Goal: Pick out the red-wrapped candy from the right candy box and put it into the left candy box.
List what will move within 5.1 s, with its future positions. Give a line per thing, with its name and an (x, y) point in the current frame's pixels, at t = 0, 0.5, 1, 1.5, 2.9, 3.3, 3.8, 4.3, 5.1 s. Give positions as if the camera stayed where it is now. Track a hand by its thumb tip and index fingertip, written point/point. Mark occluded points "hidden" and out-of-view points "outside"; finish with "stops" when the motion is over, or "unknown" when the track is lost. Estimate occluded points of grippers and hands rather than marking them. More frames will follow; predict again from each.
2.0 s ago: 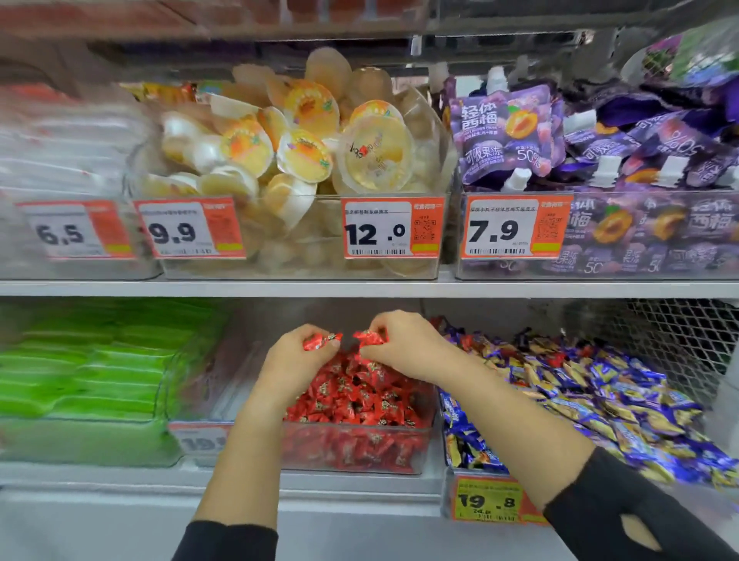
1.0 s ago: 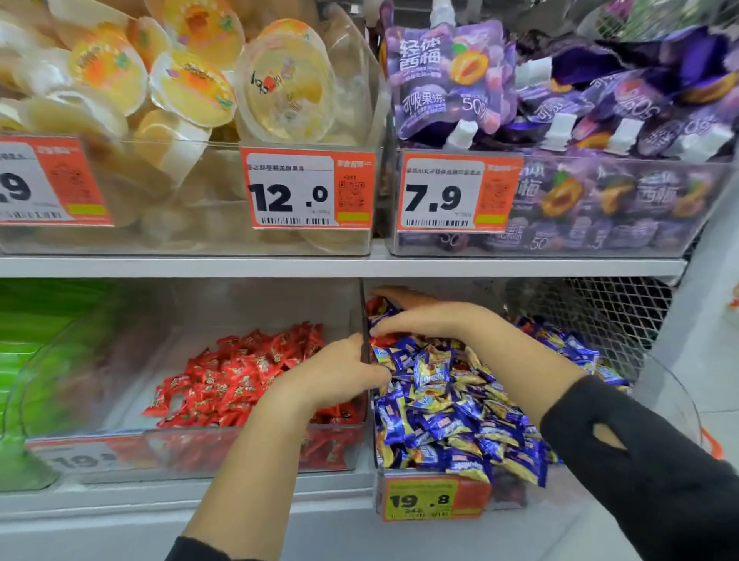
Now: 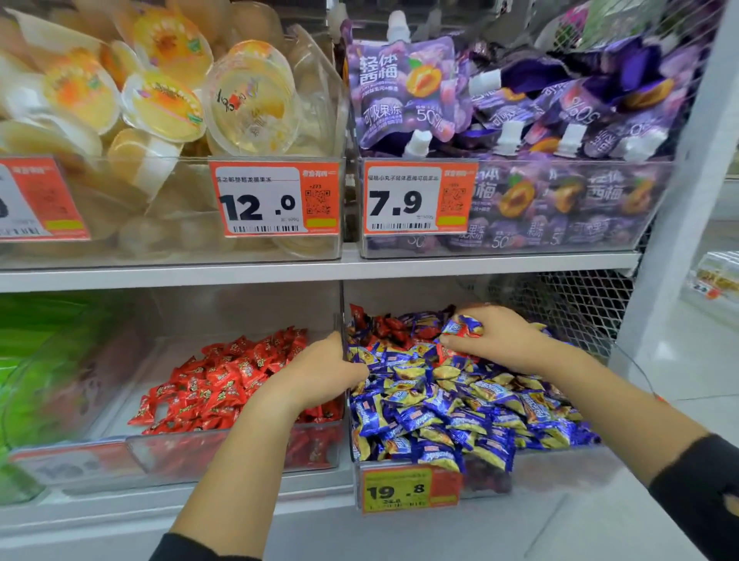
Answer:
red-wrapped candies: hidden hidden hidden hidden hidden (461, 342) (470, 333) (472, 369) (436, 326)
red-wrapped candies: hidden hidden hidden hidden hidden (530, 363) (554, 334) (548, 365) (582, 390)
left hand: (364, 368)/(351, 359) (399, 311)/(372, 304) (428, 311)/(419, 324) (490, 302)/(474, 303) (438, 407)/(479, 353) (477, 336)/(480, 326) (484, 340)/(484, 324) (504, 382)/(472, 359) (454, 321)/(461, 329)
right hand: (434, 339)/(448, 322) (496, 351)/(503, 332) (495, 352)/(498, 332) (496, 352)/(496, 338) (507, 380)/(503, 346) (529, 365)/(525, 335) (542, 334)/(533, 330) (522, 364)/(530, 359) (546, 396)/(550, 367)

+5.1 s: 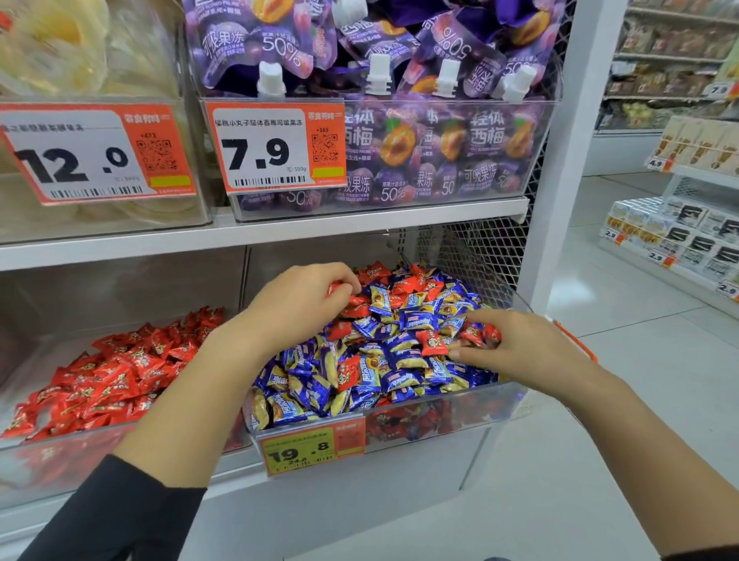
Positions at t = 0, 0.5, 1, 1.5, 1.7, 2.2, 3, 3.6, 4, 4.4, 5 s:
red-wrapped candies: (337, 289) (350, 374) (335, 309) (354, 339) (321, 293) (337, 300) (208, 292) hidden hidden hidden hidden
red-wrapped candies: (482, 335) (474, 309) (440, 347) (432, 284) (406, 279) (355, 309) (296, 305) hidden hidden hidden hidden
left hand: (354, 282)/(364, 289) (361, 393)/(354, 366) (350, 308)/(345, 308) (356, 334)/(344, 322) (323, 291)/(320, 284) (345, 315)/(331, 291) (219, 297)/(225, 283) (117, 314)/(128, 298) (289, 276)/(301, 258) (386, 243)/(378, 259) (411, 293)/(405, 267)
right hand: (448, 346)/(456, 318) (445, 310)/(455, 314) (418, 344)/(416, 339) (412, 278)/(424, 285) (388, 283)/(389, 273) (349, 319)/(332, 279) (284, 287)/(277, 295) (211, 315)/(203, 316) (396, 275)/(392, 264) (400, 289)/(408, 263) (404, 309)/(408, 259)

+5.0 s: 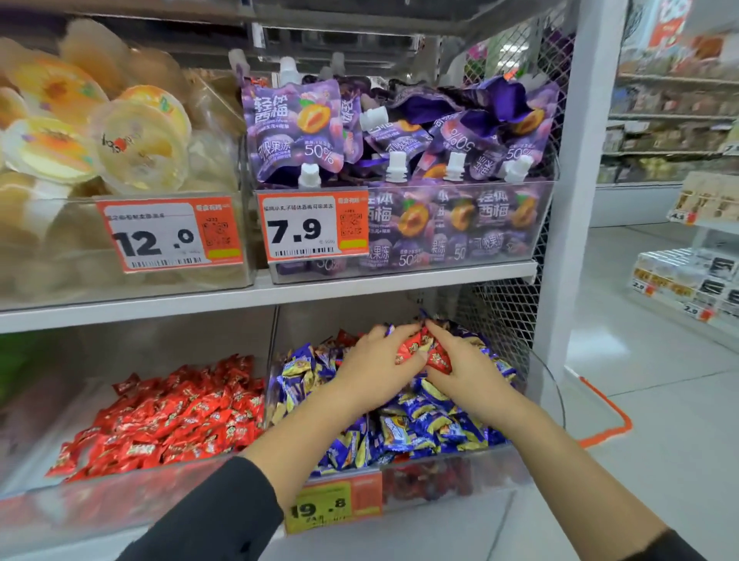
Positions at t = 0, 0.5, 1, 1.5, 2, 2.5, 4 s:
red-wrapped candies: hidden hidden (398, 387) (373, 345) (359, 335) (384, 338) (388, 363)
red-wrapped candies: hidden hidden (485, 353) (452, 357) (470, 331) (444, 336) (424, 348)
left hand: (427, 349)/(422, 323) (428, 409)/(413, 344) (411, 388)/(407, 374) (365, 342)/(360, 355) (379, 340)/(358, 352) (381, 332)/(389, 318) (396, 378)/(398, 353)
right hand: (421, 364)/(425, 315) (432, 375)/(428, 341) (475, 351)/(456, 351) (436, 354)/(435, 356) (459, 330)/(450, 319) (420, 339)/(422, 328) (412, 356)/(408, 338)

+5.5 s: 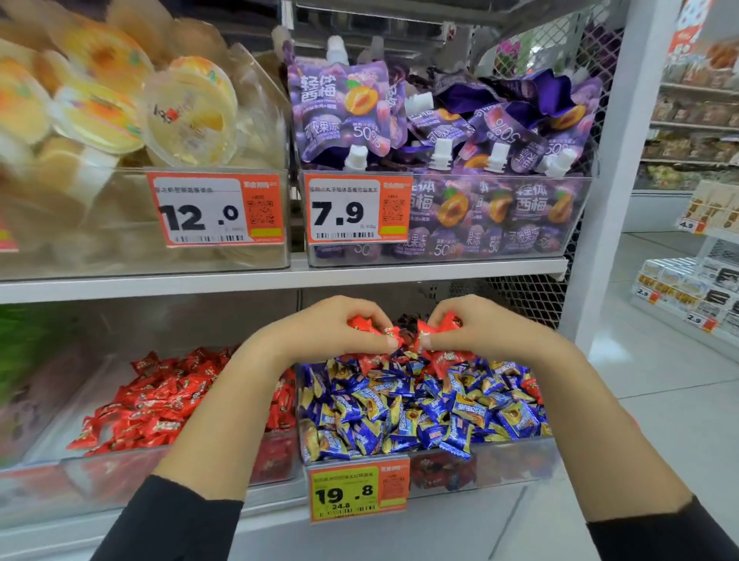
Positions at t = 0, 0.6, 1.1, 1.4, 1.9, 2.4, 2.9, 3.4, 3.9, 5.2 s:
left hand: (399, 344)/(395, 339) (210, 339)/(203, 333) (363, 310)/(354, 296) (419, 313)/(397, 317) (437, 332)/(421, 338) (470, 382)/(440, 342) (452, 405)/(426, 343) (405, 410)/(403, 340) (420, 354)/(409, 340) (424, 342)/(422, 324)
right hand: (416, 341)/(427, 337) (211, 339)/(221, 331) (440, 331)/(442, 326) (438, 363)/(443, 334) (445, 368)/(444, 330) (446, 358)/(439, 329) (448, 394)/(434, 352) (470, 395)/(463, 346) (434, 359)/(409, 325) (424, 361)/(412, 350)

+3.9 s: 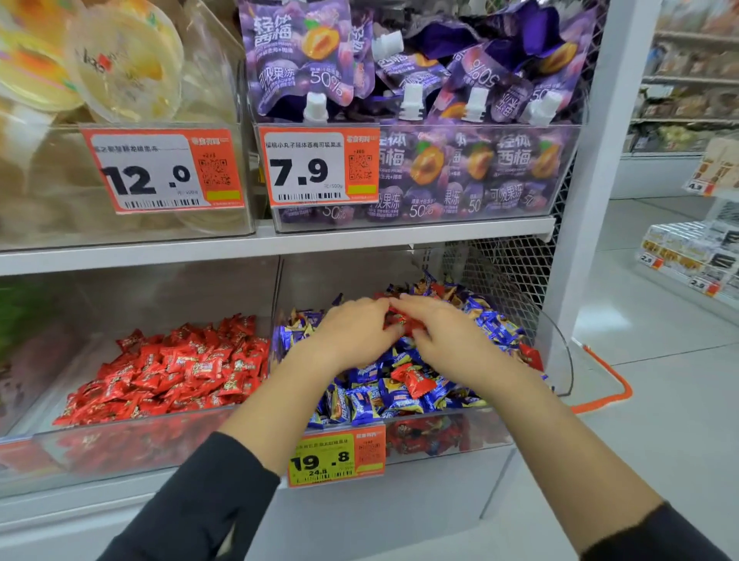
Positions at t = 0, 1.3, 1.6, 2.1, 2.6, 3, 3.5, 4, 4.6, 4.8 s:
red-wrapped candies: hidden (401, 308) (406, 321) (373, 281) (386, 323) (348, 288) (337, 324) (328, 308) (346, 346) (344, 334)
red-wrapped candies: hidden (421, 321) (442, 292) (469, 286) (415, 318) (417, 312) (420, 305) (423, 296) (410, 370) (422, 341)
left hand: (402, 322)/(392, 309) (407, 310)/(407, 293) (410, 323)/(406, 313) (388, 278)/(380, 288) (404, 324)/(387, 319) (375, 287)/(361, 298) (346, 334)/(333, 326) (338, 310)/(343, 297) (351, 353)/(350, 341) (348, 335)/(343, 328)
right hand: (416, 326)/(391, 293) (407, 329)/(397, 319) (430, 291)/(422, 286) (451, 271)/(477, 301) (411, 327)/(395, 310) (407, 321)/(400, 323) (421, 328)/(394, 315) (405, 294)/(405, 297) (386, 378)/(434, 377) (408, 352)/(433, 361)

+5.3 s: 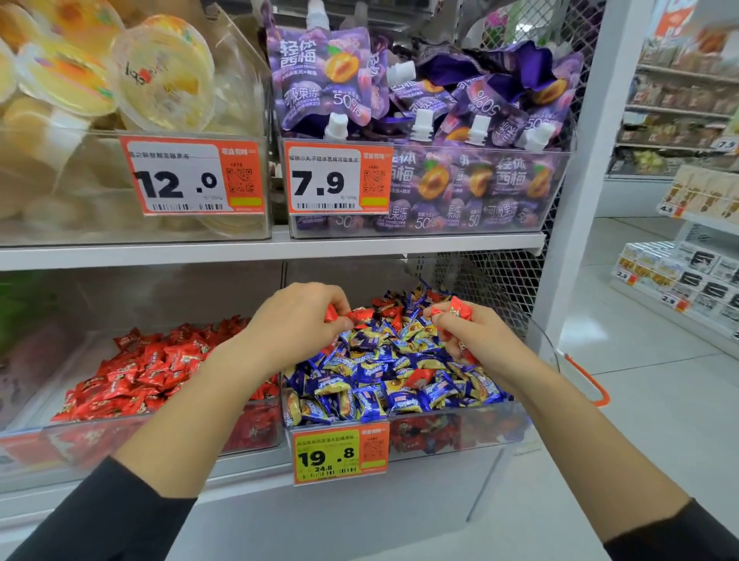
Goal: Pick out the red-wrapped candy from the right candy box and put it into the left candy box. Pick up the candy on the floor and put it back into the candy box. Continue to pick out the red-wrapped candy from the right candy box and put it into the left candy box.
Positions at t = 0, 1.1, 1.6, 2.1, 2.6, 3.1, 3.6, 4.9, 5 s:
red-wrapped candies: (333, 315) (163, 318) hidden hidden hidden hidden hidden hidden hidden
red-wrapped candies: (454, 315) (196, 337) hidden hidden hidden hidden hidden hidden hidden
left hand: (356, 315)/(351, 316) (189, 314)/(174, 334) (204, 361)/(211, 372) outside outside outside outside (347, 301)/(354, 297) (364, 311)/(368, 306)
right hand: (433, 316)/(429, 326) (185, 352)/(194, 317) (296, 381)/(273, 392) outside outside outside outside (419, 296)/(412, 290) (405, 311)/(394, 297)

